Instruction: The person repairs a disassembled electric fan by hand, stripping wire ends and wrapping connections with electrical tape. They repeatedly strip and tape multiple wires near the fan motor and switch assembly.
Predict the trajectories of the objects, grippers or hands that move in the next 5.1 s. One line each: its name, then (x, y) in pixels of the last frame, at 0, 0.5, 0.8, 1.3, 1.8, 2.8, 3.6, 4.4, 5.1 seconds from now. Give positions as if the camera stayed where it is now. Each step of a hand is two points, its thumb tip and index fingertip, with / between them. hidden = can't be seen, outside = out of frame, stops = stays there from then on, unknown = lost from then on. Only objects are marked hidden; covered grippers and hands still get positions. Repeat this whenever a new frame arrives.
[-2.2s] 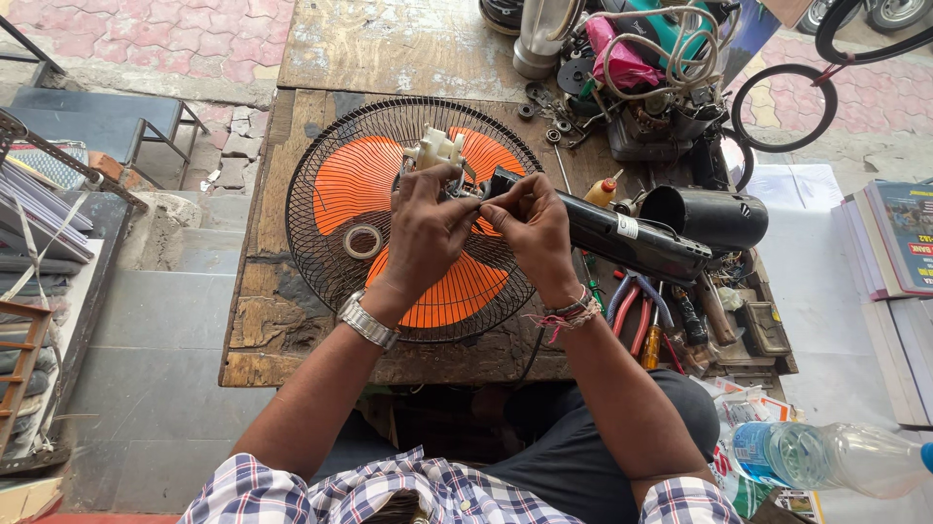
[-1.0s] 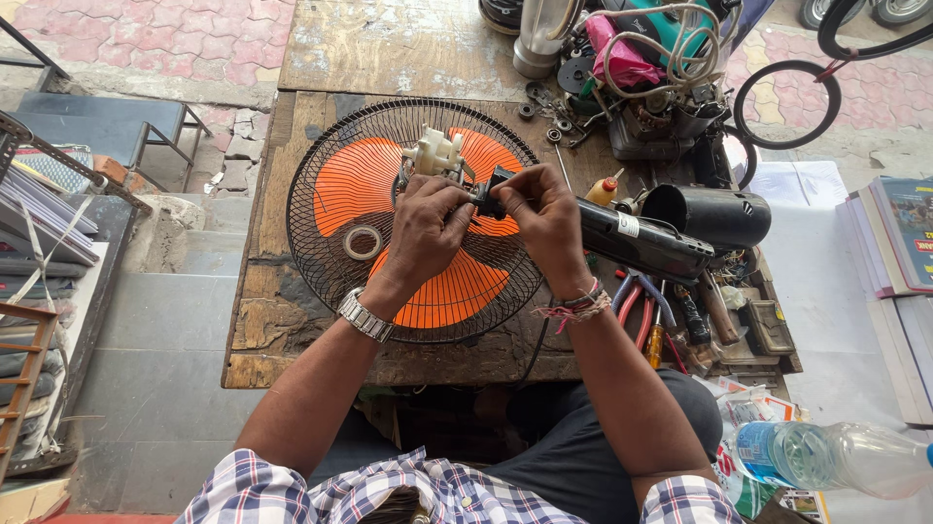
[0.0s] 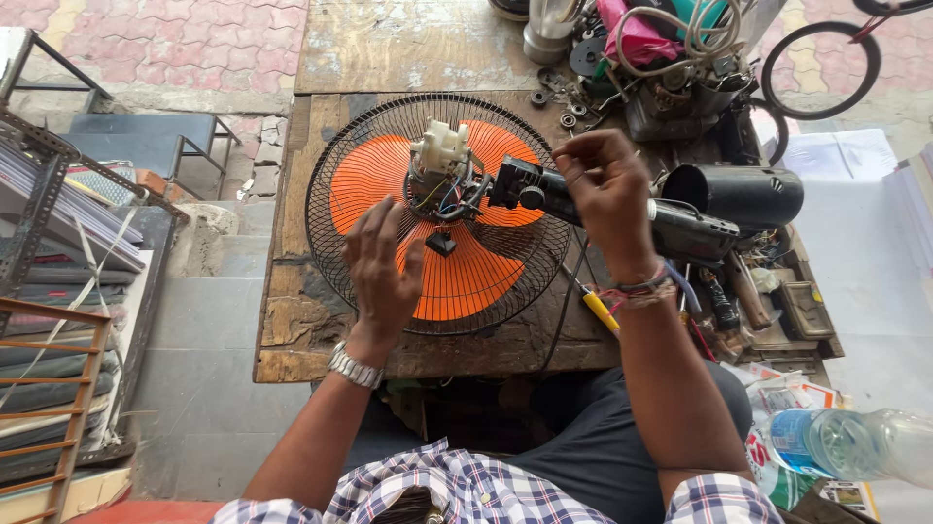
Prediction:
roll of black electrical tape: (380, 237) (381, 235) (394, 240) (467, 285) (449, 281) (448, 277) (428, 270) (464, 260) (450, 280)
left hand: (424, 236)/(400, 201) (401, 252)/(387, 229) (410, 258)/(401, 251) (471, 319)/(469, 294) (450, 313)/(449, 297) (455, 299)/(438, 292) (432, 288)/(426, 274) (481, 284)/(460, 276) (457, 300)/(445, 299)
right hand: (561, 158)/(569, 151) (534, 250)/(534, 241) (496, 279)/(493, 262) (495, 277)/(480, 264) (495, 276)/(484, 259) (490, 290)/(490, 286) (531, 233)/(523, 233) (477, 279)/(499, 248) (505, 266)/(505, 271)

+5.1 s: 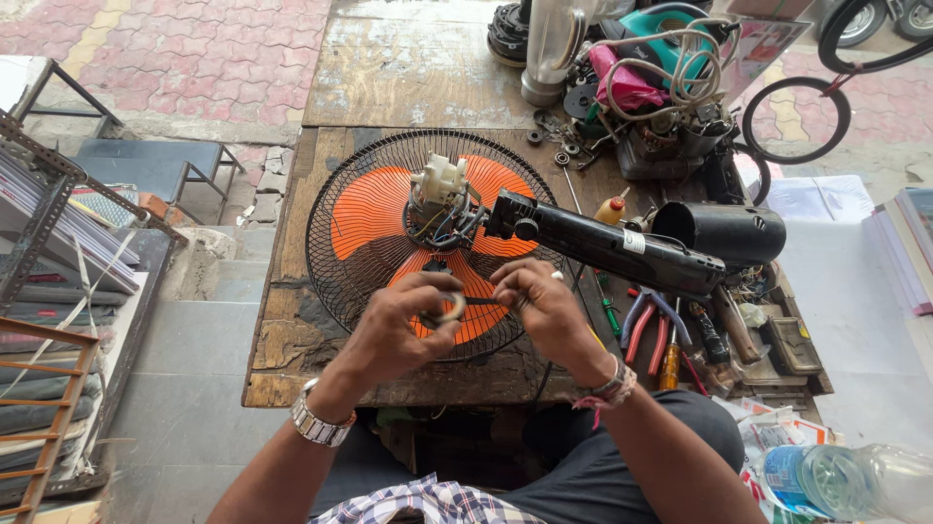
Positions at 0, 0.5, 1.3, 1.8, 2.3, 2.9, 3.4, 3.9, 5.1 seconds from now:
roll of black electrical tape: (445, 307) (440, 314) hidden hidden hidden hidden (384, 259) stops
strip of black electrical tape: (480, 301) (486, 298) hidden hidden hidden hidden (509, 201) (503, 210) (490, 219)
fan motor wires: (461, 233) (461, 233) (461, 233) (461, 233) (461, 233) (461, 233) (470, 249) (470, 258) (465, 235)
left hand: (452, 328)/(439, 326) (455, 325)/(429, 334) (440, 305)/(425, 308) (463, 351)/(455, 345) (379, 275)/(377, 282) (415, 253)/(397, 220) (495, 298)/(491, 286) (455, 268)/(450, 250) (460, 216)/(463, 213)
right hand: (500, 295)/(499, 300) (516, 280)/(511, 278) (472, 332)/(488, 256) (476, 352)/(471, 335) (468, 445)/(477, 447) (512, 281)/(531, 220) (482, 249)/(518, 180) (492, 246)/(511, 190) (468, 250)/(505, 196)

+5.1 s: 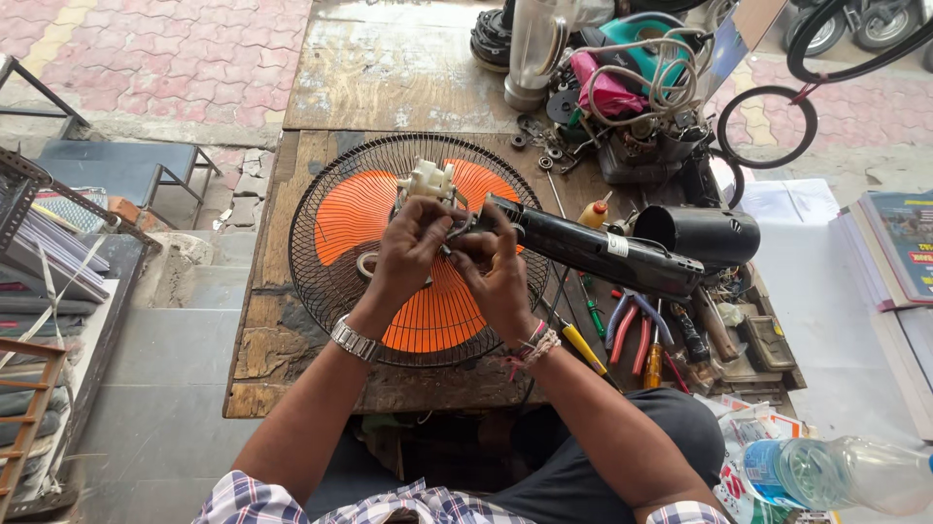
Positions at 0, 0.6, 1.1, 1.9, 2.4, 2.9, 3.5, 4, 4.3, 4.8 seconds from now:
strip of black electrical tape: (475, 223) (472, 219) (476, 220) (480, 219) (484, 218) (491, 213) (501, 206) (495, 206) (484, 207) (488, 202)
fan motor wires: (452, 239) (457, 232) (457, 240) (453, 236) (456, 237) (466, 226) stops
left hand: (446, 220)/(449, 217) (458, 242)/(452, 186) (462, 261)/(459, 219) (449, 247)/(444, 234) (452, 242)/(453, 235) (461, 234)/(461, 230) stops
right hand: (454, 253)/(491, 200) (467, 257)/(480, 195) (464, 249)/(484, 193) (462, 245)/(490, 196) (469, 239)/(498, 197) (493, 263)/(499, 216) (499, 226)/(504, 184) (484, 230)/(497, 177) (473, 231)/(488, 174) (473, 232)/(501, 166)

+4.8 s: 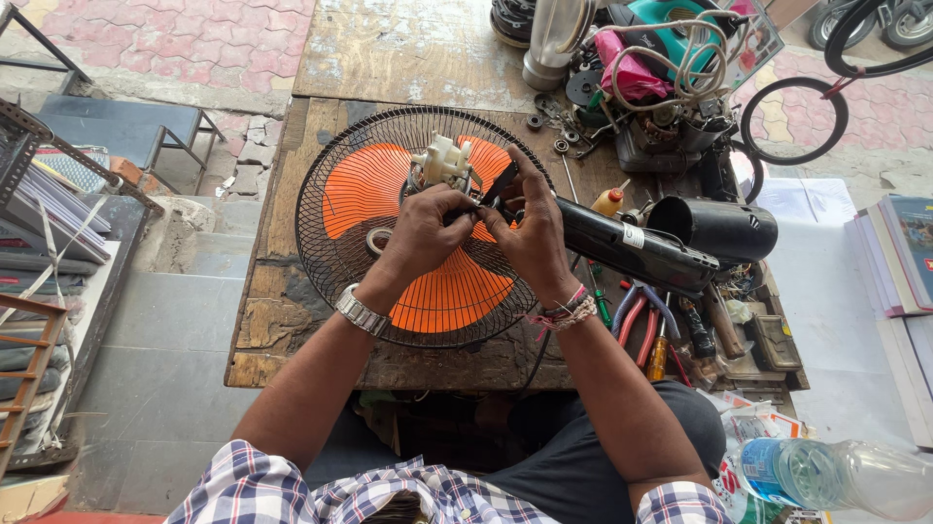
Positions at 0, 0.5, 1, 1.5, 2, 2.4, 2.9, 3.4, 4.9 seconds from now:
strip of black electrical tape: (500, 183) (486, 208) (469, 207) (474, 206) (478, 209) (482, 214) (484, 215) (472, 217) (468, 224)
left hand: (473, 217)/(475, 214) (472, 218)/(469, 220) (469, 216)/(467, 214) (467, 210)/(466, 208) (461, 199)/(460, 202) (463, 199)/(463, 201) (464, 201)/(463, 201) (466, 204)/(463, 205) (458, 201)/(461, 205)
right hand: (482, 213)/(516, 146) (502, 192)/(528, 162) (481, 220)/(476, 204) (482, 212)/(485, 228) (475, 228)/(488, 204) (491, 219)/(488, 224) (488, 233)/(494, 226) (464, 230)/(476, 219) (486, 224)/(489, 218)

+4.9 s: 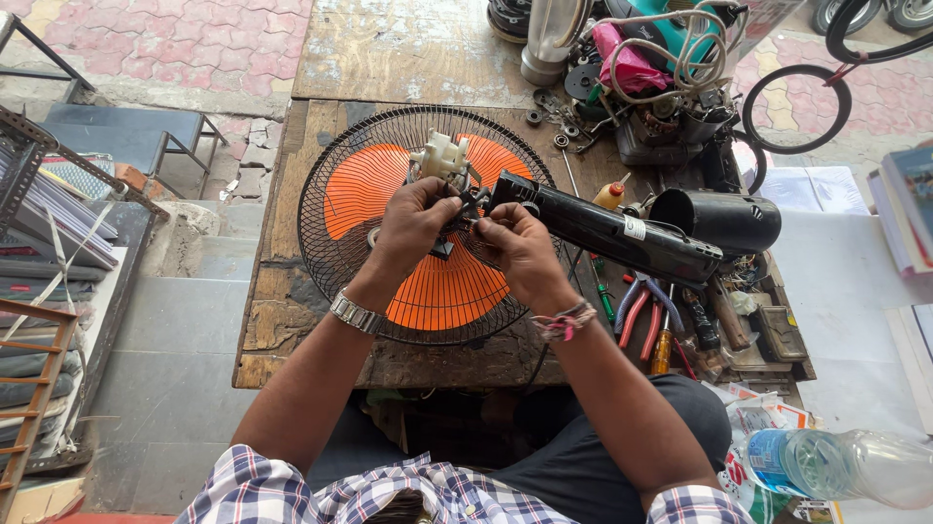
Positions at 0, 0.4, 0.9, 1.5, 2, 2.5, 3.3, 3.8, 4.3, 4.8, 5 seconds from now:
strip of black electrical tape: (469, 221) (484, 211) (485, 210) (484, 213) (491, 220) (491, 221) (484, 212) (488, 240) (493, 240) hidden hidden
right hand: (487, 221)/(491, 215) (507, 226)/(499, 213) (499, 226)/(497, 218) (487, 226)/(492, 228) (490, 241)/(497, 223) (499, 238)/(498, 230) (482, 236)/(493, 215) (499, 258)/(494, 266) (522, 260)/(506, 262) (532, 234)/(531, 229) (517, 212)/(519, 195)

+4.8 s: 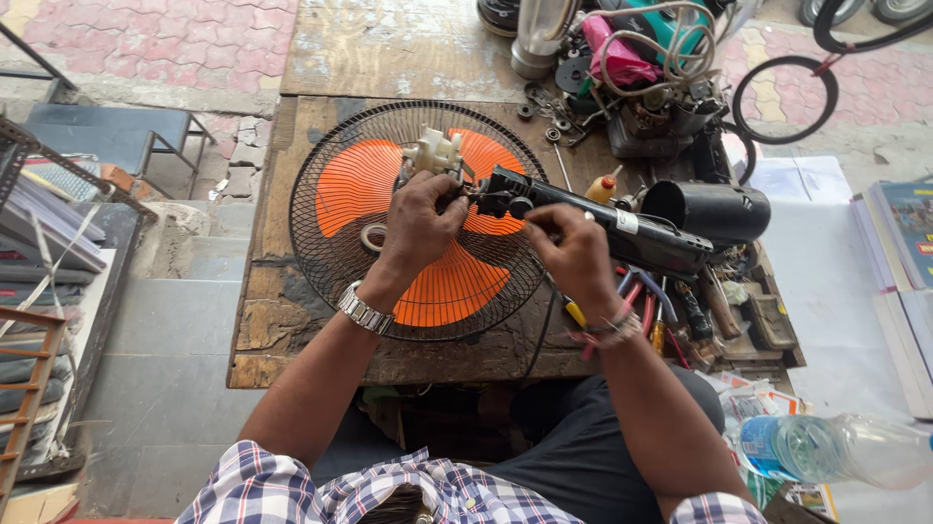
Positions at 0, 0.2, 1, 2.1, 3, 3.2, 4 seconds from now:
right hand: (526, 228)/(525, 223) (511, 206)/(512, 190) (507, 218)/(497, 206) (510, 209)/(508, 194) (490, 206)/(496, 187) (484, 216)/(482, 205) (512, 184)/(514, 183)

